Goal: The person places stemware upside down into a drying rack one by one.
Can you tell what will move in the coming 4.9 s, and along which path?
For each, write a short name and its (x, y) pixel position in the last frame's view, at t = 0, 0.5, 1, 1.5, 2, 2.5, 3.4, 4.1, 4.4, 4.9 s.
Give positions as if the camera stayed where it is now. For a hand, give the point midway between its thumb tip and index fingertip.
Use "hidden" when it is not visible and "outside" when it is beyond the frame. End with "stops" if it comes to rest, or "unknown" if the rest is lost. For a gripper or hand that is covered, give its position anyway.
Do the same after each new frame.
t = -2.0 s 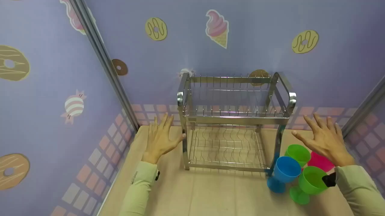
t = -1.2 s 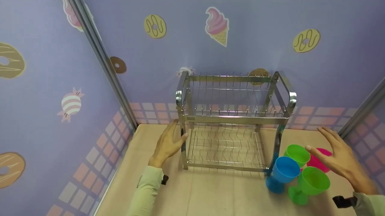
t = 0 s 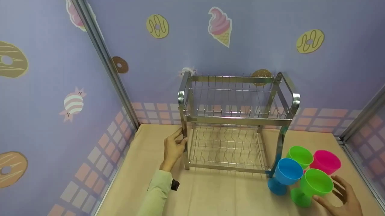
green plastic goblet: (313, 185) (313, 186) (313, 185) (317, 184) (327, 176) (312, 161) (282, 150) (261, 151) (257, 151) (255, 151)
left hand: (183, 130) (184, 130) (183, 131) (183, 130) (183, 131) (183, 131) (205, 137) (231, 143) (236, 146) (236, 148)
right hand: (320, 180) (309, 183) (306, 183) (311, 181) (321, 175) (310, 161) (276, 149) (255, 149) (251, 149) (248, 150)

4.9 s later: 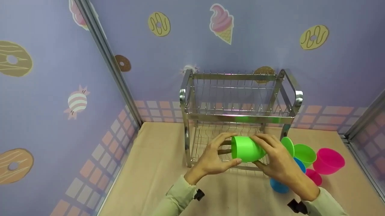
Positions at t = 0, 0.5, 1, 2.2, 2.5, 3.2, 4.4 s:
green plastic goblet: (256, 149) (252, 145) (253, 144) (263, 128) (270, 111) (270, 82) (273, 77)
left hand: (238, 145) (232, 143) (232, 143) (207, 135) (192, 131) (185, 127) (186, 128)
right hand: (250, 148) (254, 156) (253, 148) (263, 124) (267, 108) (264, 79) (267, 73)

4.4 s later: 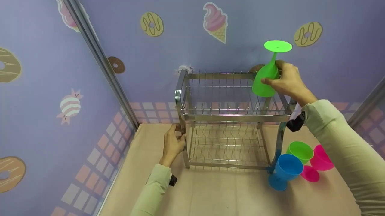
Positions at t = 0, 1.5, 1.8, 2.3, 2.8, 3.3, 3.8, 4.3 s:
right hand: (263, 71) (271, 75) (286, 86) (300, 125) (302, 156) (293, 167) (285, 168) (283, 168)

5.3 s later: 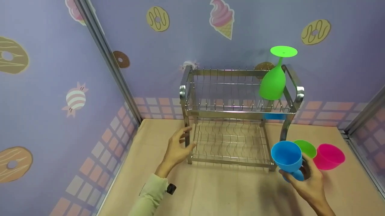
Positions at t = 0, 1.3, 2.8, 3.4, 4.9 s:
blue plastic goblet: (288, 160) (259, 151) (255, 145) (256, 145) (260, 84)
left hand: (192, 133) (237, 145) (235, 144) (236, 143) (186, 133)
right hand: (287, 159) (255, 151) (256, 145) (257, 141) (259, 78)

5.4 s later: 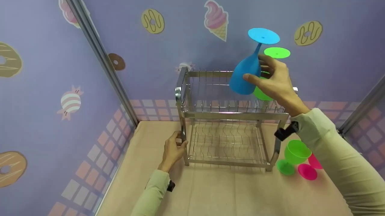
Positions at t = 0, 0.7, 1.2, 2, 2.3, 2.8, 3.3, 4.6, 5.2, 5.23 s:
blue plastic goblet: (248, 70) (243, 75) (243, 79) stops
right hand: (247, 64) (241, 70) (241, 73) (248, 73) (265, 79) (303, 104) (327, 129) (317, 160) (314, 158) (315, 158)

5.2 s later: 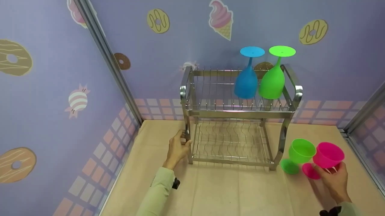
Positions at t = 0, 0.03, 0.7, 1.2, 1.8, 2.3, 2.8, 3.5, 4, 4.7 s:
pink plastic goblet: (325, 158) (326, 158) (338, 145) (327, 142) (297, 147) (274, 152) (264, 154) (259, 153) (259, 151) (266, 151)
left hand: (188, 135) (188, 135) (188, 135) (192, 132) (212, 140) (232, 146) (241, 151) (235, 152) (233, 153) (238, 152)
right hand: (319, 157) (319, 157) (333, 145) (324, 143) (290, 146) (268, 151) (258, 154) (263, 163) (262, 158) (266, 149)

